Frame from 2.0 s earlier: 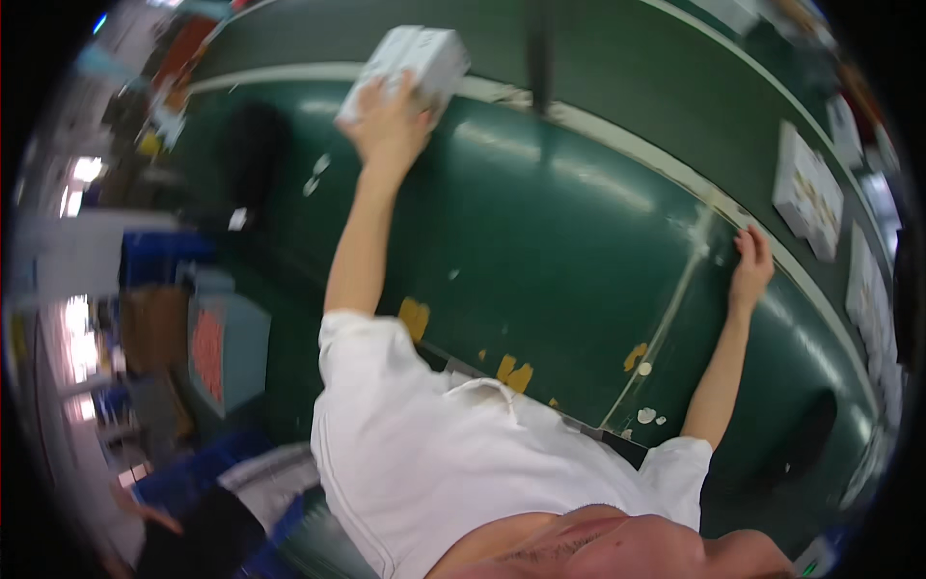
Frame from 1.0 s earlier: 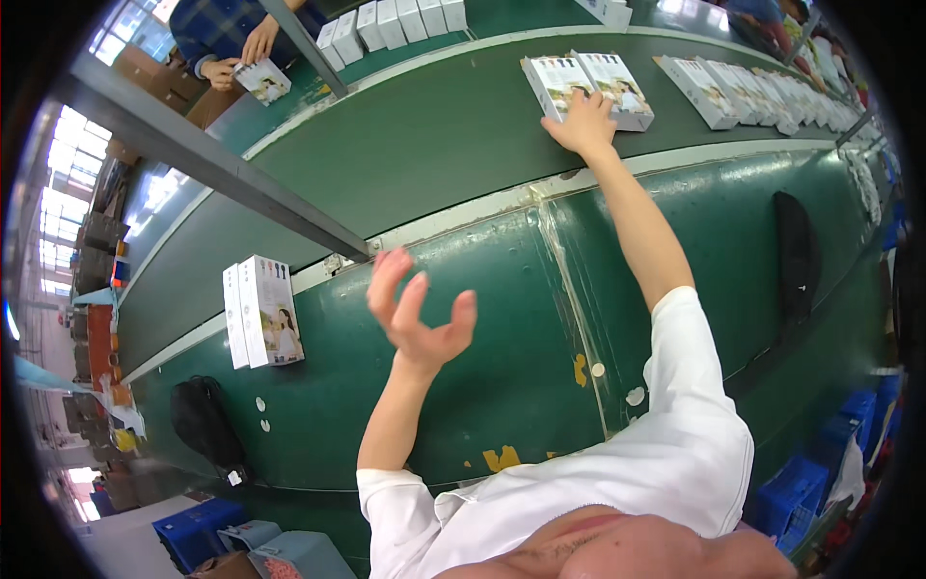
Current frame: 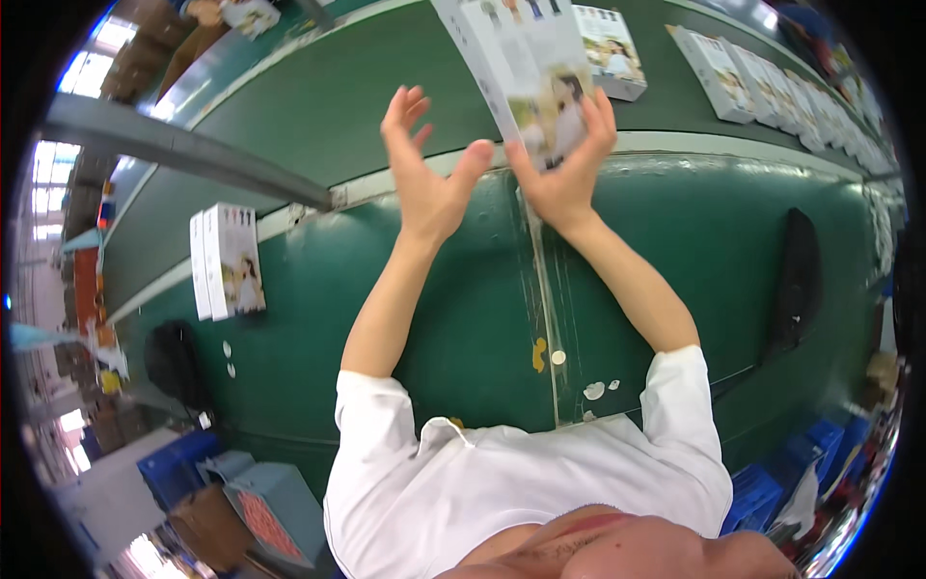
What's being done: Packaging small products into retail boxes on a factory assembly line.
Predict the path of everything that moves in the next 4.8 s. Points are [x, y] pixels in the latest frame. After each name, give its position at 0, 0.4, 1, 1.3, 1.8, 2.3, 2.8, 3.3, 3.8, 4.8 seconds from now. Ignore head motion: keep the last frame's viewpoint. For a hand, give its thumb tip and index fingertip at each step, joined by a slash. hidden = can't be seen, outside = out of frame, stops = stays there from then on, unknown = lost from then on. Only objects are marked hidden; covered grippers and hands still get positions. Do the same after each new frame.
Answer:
white printed retail box: [524, 72] [527, 184] [508, 226] [501, 241] [499, 230] [488, 236] [267, 265] [251, 252] [251, 252] hidden
white printed retail box: [611, 52] [611, 52] [611, 52] [611, 52] [611, 52] [611, 52] [611, 52] [611, 52] [482, 58] [507, 232]
left hand: [485, 140]/[412, 90] [529, 223]/[450, 125] [486, 220]/[473, 184] [510, 285]/[479, 251] [508, 270]/[484, 252] [514, 276]/[471, 208] [297, 294]/[254, 275] [322, 227]/[274, 213] [483, 69]/[410, 51] [464, 238]/[474, 162]
right hand: [511, 147]/[585, 100] [623, 213]/[563, 114] [540, 227]/[527, 180] [519, 274]/[507, 247] [522, 270]/[512, 245] [529, 279]/[512, 244] [519, 198]/[506, 171] [510, 194]/[502, 182] [501, 190]/[494, 180] [563, 210]/[536, 153]

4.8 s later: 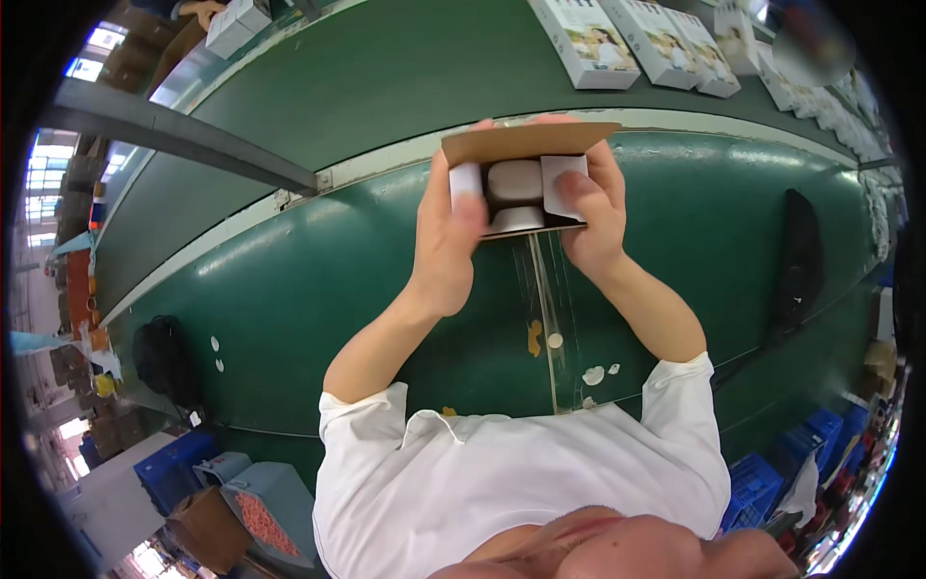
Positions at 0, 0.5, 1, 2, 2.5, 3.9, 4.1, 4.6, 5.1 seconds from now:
white printed retail box: [524, 185] [536, 193] [524, 190] [543, 207] [528, 205] [205, 256] stops
white printed retail box: [586, 41] [586, 41] [586, 41] [586, 41] [586, 41] [472, 39] [475, 44] [496, 6] [505, 155]
left hand: [470, 201]/[477, 127] [504, 258]/[461, 211] [506, 262]/[478, 231] [523, 222]/[410, 132] [524, 246]/[477, 165] [477, 46]/[394, 30] [483, 52]/[403, 25] [520, 91]/[391, 29] [434, 149]/[435, 108]
right hand: [575, 177]/[543, 119] [525, 246]/[509, 214] [527, 239]/[509, 223] [516, 240]/[496, 163] [534, 231]/[505, 141] [682, 24]/[677, 12] [671, 28]/[666, 18] [605, 47]/[593, 23] [528, 140]/[506, 104]

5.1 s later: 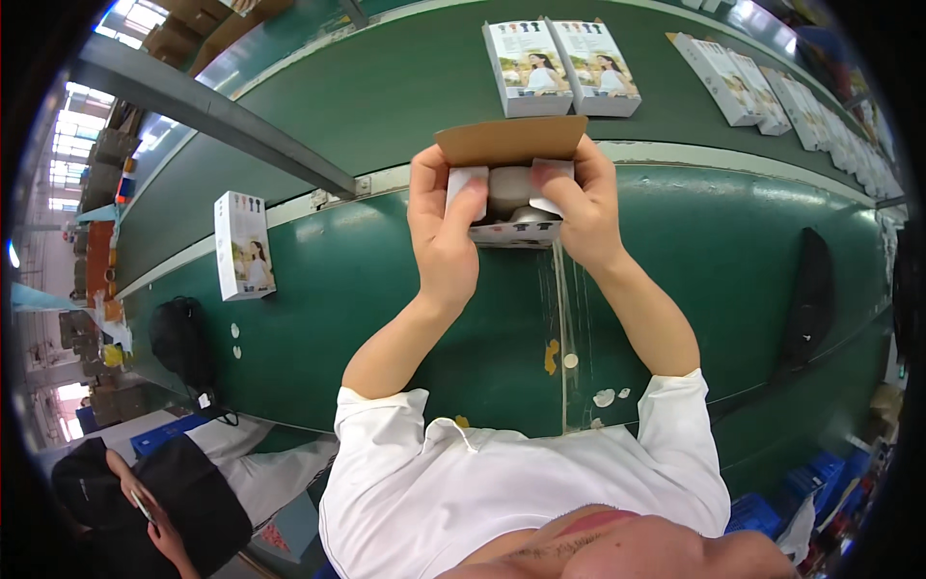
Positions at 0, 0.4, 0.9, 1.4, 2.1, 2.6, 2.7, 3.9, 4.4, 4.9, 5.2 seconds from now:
white printed retail box: [514, 191] [514, 202] [568, 177] [475, 219] [249, 274] [253, 230] [261, 235] [261, 235] [261, 235] hidden hidden
white printed retail box: [595, 67] [595, 67] [595, 67] [595, 67] [595, 67] [595, 67] [595, 67] [478, 137] [541, 207] [530, 235] [547, 221]
left hand: [457, 178]/[461, 141] [511, 260]/[482, 210] [524, 247]/[500, 223] [534, 249]/[465, 191] [295, 277]/[265, 263] [270, 245]/[252, 228] [309, 229]/[294, 214] [528, 178]/[424, 108] [510, 210]/[506, 157] [532, 278]/[500, 242] [552, 255]/[532, 239]
right hand: [541, 175]/[523, 142] [515, 252]/[503, 193] [530, 244]/[510, 206] [520, 253]/[510, 204] [537, 172]/[528, 149] [524, 180]/[522, 164] [521, 180]/[520, 164] [587, 158]/[559, 115] [583, 199]/[563, 158] [547, 259]/[534, 237] [558, 252]/[552, 222]

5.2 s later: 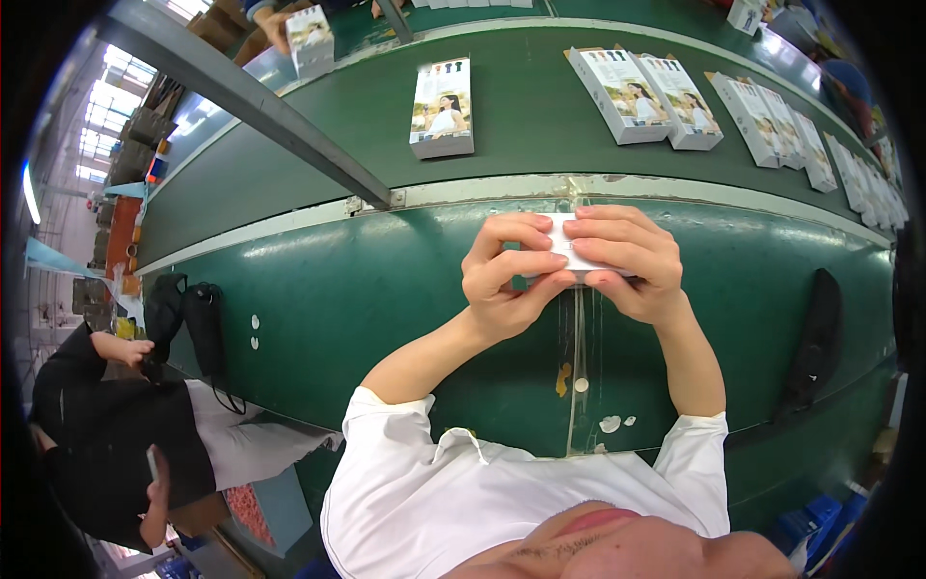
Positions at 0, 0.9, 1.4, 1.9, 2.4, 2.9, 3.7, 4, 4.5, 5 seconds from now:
white printed retail box: [572, 246] [619, 251] [602, 261] [599, 277] [573, 281] [300, 234] [262, 251] stops
white printed retail box: [618, 94] [618, 94] [618, 94] [618, 94] [618, 94] [546, 75] [523, 170] [580, 213] [565, 248] [572, 245]
left hand: [575, 276]/[558, 259] [625, 281]/[574, 222] [609, 294]/[581, 210] [616, 299]/[592, 217] [579, 301]/[554, 224] [318, 255]/[283, 239] [539, 218]/[438, 134] [550, 267]/[517, 180] [559, 265]/[535, 229] [568, 287]/[556, 264]
right hand: [581, 273]/[578, 244] [639, 261]/[637, 248] [597, 272]/[602, 229] [613, 270]/[618, 229] [615, 234]/[591, 179] [542, 90]/[571, 61] [531, 235]/[626, 170] [681, 223]/[624, 159] [592, 253]/[585, 205] [586, 276]/[580, 248]

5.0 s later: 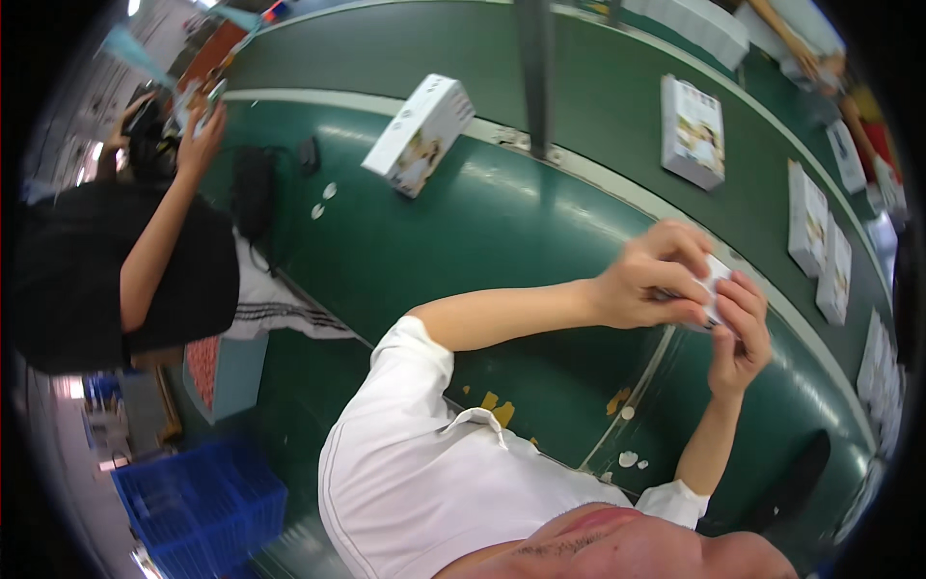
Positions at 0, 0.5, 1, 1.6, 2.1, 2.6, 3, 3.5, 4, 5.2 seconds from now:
white printed retail box: [709, 292] [683, 284] [439, 135] [443, 114] [431, 121] stops
white printed retail box: [693, 132] [693, 132] [693, 132] [643, 102] [696, 133] [723, 256] [712, 271] [722, 285] [739, 298] [479, 158]
left hand: [700, 325]/[704, 302] [650, 322]/[662, 243] [446, 178]/[422, 139] [433, 156]/[419, 130] [640, 200]/[604, 98] [678, 236]/[691, 178] [674, 249]/[679, 210] [679, 275]/[664, 251] [683, 305]/[681, 280] [481, 200]/[455, 161]
right hand: [715, 324]/[718, 300] [702, 327]/[711, 288] [693, 246]/[708, 210] [615, 106]/[666, 91] [637, 193]/[746, 183] [732, 276]/[742, 222] [704, 281]/[726, 254] [702, 302]/[714, 281] [718, 320]/[724, 305] [759, 280]/[750, 252]

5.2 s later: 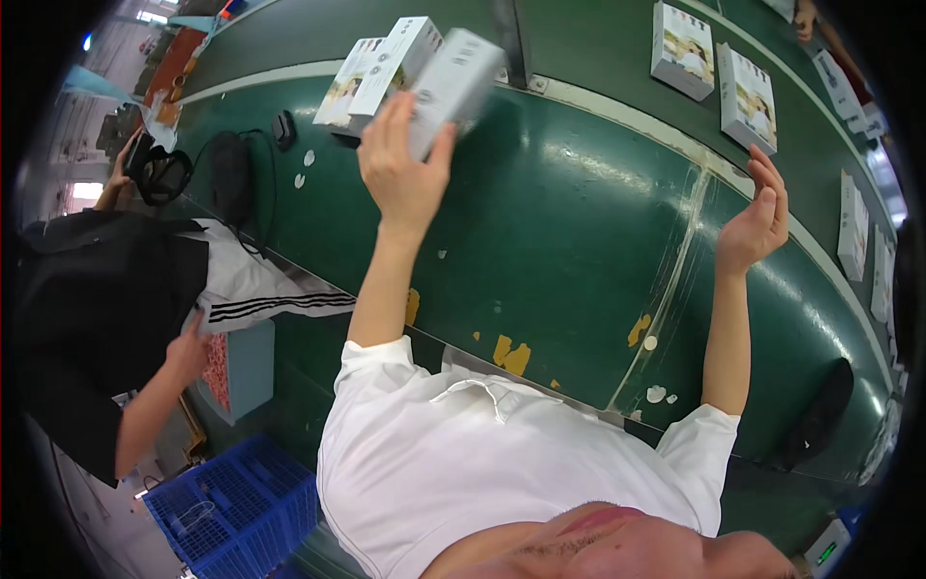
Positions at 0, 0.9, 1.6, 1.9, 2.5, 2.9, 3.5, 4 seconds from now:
white printed retail box: [451, 90] [424, 77] stops
white printed retail box: [683, 51] [656, 20] [736, 162] [690, 159] [690, 155] [683, 168] [702, 155] [659, 147]
left hand: [462, 134]/[427, 97] [469, 124]/[472, 101] [714, 171]/[701, 91] [647, 148]/[663, 89] [650, 184]/[637, 159] [641, 215]/[628, 178] [654, 272]/[668, 202] [656, 224]/[634, 127]
right hand: [770, 188]/[755, 159] [630, 39]/[677, 24] [794, 225]/[773, 137] [708, 189]/[711, 142] [677, 200]/[692, 180] [676, 215]/[686, 194] [685, 234]/[693, 205] [726, 224]/[712, 182]

